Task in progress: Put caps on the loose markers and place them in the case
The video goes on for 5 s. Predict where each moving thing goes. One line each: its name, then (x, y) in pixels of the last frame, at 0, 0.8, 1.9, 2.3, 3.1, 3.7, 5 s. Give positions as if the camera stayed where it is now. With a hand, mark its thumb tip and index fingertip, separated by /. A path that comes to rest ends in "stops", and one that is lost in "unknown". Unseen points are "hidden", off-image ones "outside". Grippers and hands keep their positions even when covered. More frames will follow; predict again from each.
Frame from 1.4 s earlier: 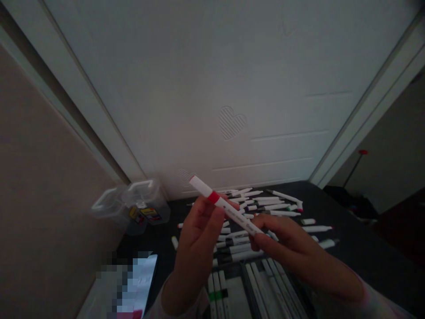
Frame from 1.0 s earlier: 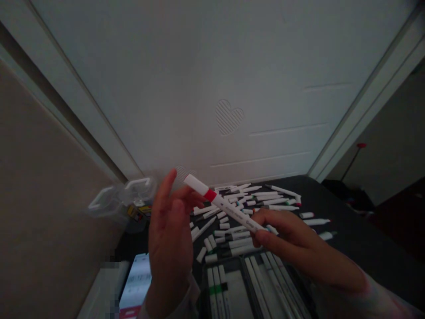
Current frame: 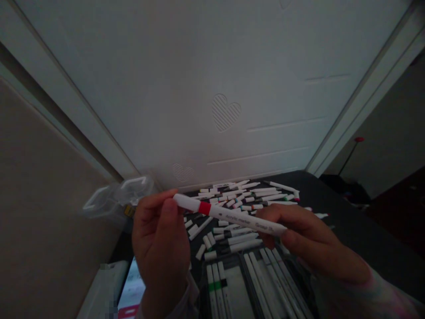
white marker with red band: (230, 215) (235, 220) (241, 223) (244, 223) (242, 224) (241, 227) (247, 229)
left hand: (171, 197)/(172, 195) (180, 205)/(182, 213) (220, 220)/(220, 229) (227, 225)/(230, 230) (188, 198)/(223, 187) (225, 209)/(235, 214) (244, 238)/(243, 234)
right hand: (279, 236)/(270, 246) (281, 222)/(272, 238) (261, 221)/(258, 225) (259, 226)/(258, 224) (254, 229)/(253, 229) (251, 232)/(247, 232) (253, 235)/(245, 231)

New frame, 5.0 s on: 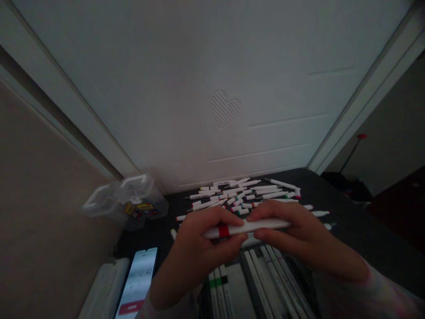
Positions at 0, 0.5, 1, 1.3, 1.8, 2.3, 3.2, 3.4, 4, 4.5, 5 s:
white marker with red band: (247, 228) (249, 232) (249, 233) (237, 226) (234, 213) (235, 217) (236, 221) (239, 218) (236, 220) stops
left hand: (245, 236)/(243, 232) (244, 241)/(245, 237) (244, 238)/(244, 234) (233, 233)/(233, 221) (210, 206)/(212, 198) (207, 201)/(209, 195) (206, 202)/(204, 200) (212, 202)/(211, 196) (215, 209)/(214, 199) (218, 207)/(219, 196) (216, 203)/(219, 197)
right hand: (253, 233)/(246, 229) (256, 239)/(249, 233) (254, 237)/(247, 232) (247, 232)/(236, 228) (247, 222)/(241, 229) (246, 226)/(242, 236) (250, 228)/(236, 242) (251, 225)/(234, 236) (247, 229)/(250, 248) (241, 227)/(238, 228) (242, 231)/(243, 230)

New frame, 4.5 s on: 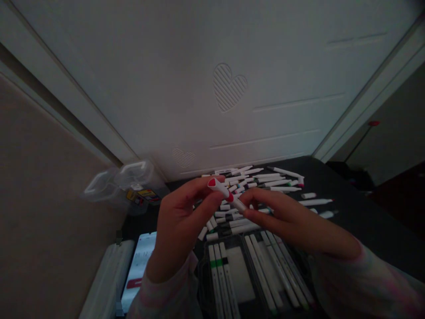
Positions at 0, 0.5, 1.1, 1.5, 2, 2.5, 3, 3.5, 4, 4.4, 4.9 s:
white marker with red band: (237, 203) (237, 204) (238, 208) (239, 210) (239, 209) (238, 209) (238, 207) (239, 206) (242, 200) (239, 205) (240, 214)
left hand: (220, 193)/(221, 181) (218, 188)/(221, 182) (213, 186)/(221, 182) (214, 187)/(226, 184) (224, 194)/(225, 181) (212, 182)/(218, 178) (205, 179)/(217, 174) (221, 188)/(221, 171) (215, 184)/(217, 170) (217, 185)/(219, 171) (219, 185)/(220, 174)
right hand: (243, 213)/(240, 214) (244, 216)/(245, 216) (243, 224)/(245, 222) (244, 224)/(246, 225) (243, 223)/(245, 224) (242, 222)/(246, 223) (243, 222)/(245, 221) (242, 219)/(244, 218) (244, 213)/(246, 209) (242, 220)/(246, 221) (242, 225)/(247, 229)

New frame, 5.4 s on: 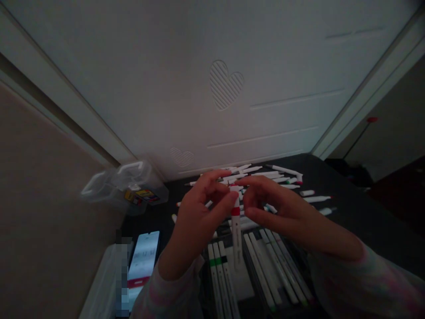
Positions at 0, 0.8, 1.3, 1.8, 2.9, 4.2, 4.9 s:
white marker with red band: (236, 227) (241, 223) (252, 216) (256, 204) (255, 202) (255, 203) (262, 218)
left hand: (236, 194)/(231, 175) (251, 208)/(248, 193) (255, 214)/(256, 215) (253, 214)/(255, 208) (253, 214)/(251, 209) (256, 217)/(253, 212) (271, 234)/(266, 226)
right hand: (246, 212)/(233, 187) (258, 198)/(251, 195) (261, 197)/(253, 191) (262, 207)/(251, 197) (264, 204)/(248, 195) (265, 201)/(251, 191) (265, 212)/(254, 212)

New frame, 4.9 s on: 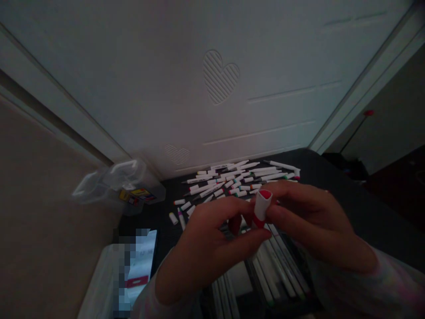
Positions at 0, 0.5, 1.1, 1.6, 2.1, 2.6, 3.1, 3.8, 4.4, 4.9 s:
white marker with red band: (259, 217) (259, 217) (253, 226) (255, 228) stops
left hand: (268, 233)/(263, 225) (268, 232)/(265, 227) (259, 222)/(258, 219) (261, 223)/(255, 229) (260, 220)/(251, 231) (260, 221)/(249, 234) (261, 219)/(250, 234) (263, 220)/(252, 232) stops
right hand: (263, 211)/(251, 211) (266, 212)/(255, 215) (260, 202)/(247, 192) (260, 196)/(250, 185) (259, 195)/(250, 184) (258, 194)/(251, 186) (258, 194)/(250, 186) stops

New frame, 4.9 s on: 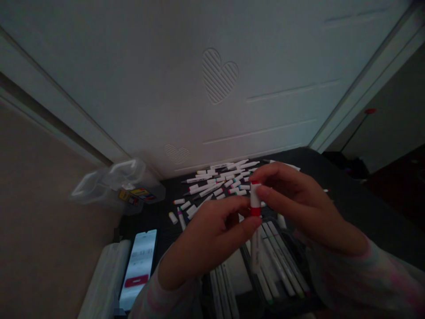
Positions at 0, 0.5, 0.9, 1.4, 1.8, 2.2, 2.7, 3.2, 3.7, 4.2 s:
white marker with red band: (255, 228) (255, 228) (255, 228) (256, 227) (256, 227) (260, 228) (271, 240) stops
left hand: (261, 219)/(253, 231) (262, 219)/(251, 231) (261, 219)/(250, 232) (261, 219)/(251, 231) (261, 220)/(251, 231) (264, 219)/(256, 229) (268, 221)/(264, 225) (269, 223)/(263, 230) (268, 222)/(263, 230) (272, 229)/(265, 233)
right hand: (257, 189)/(249, 185) (257, 190)/(249, 185) (256, 190)/(250, 186) (255, 191)/(250, 186) (255, 191)/(250, 187) (253, 189)/(247, 186) (251, 189)/(247, 190) (250, 188)/(245, 191) (250, 189)/(244, 190) (258, 203)/(251, 201)

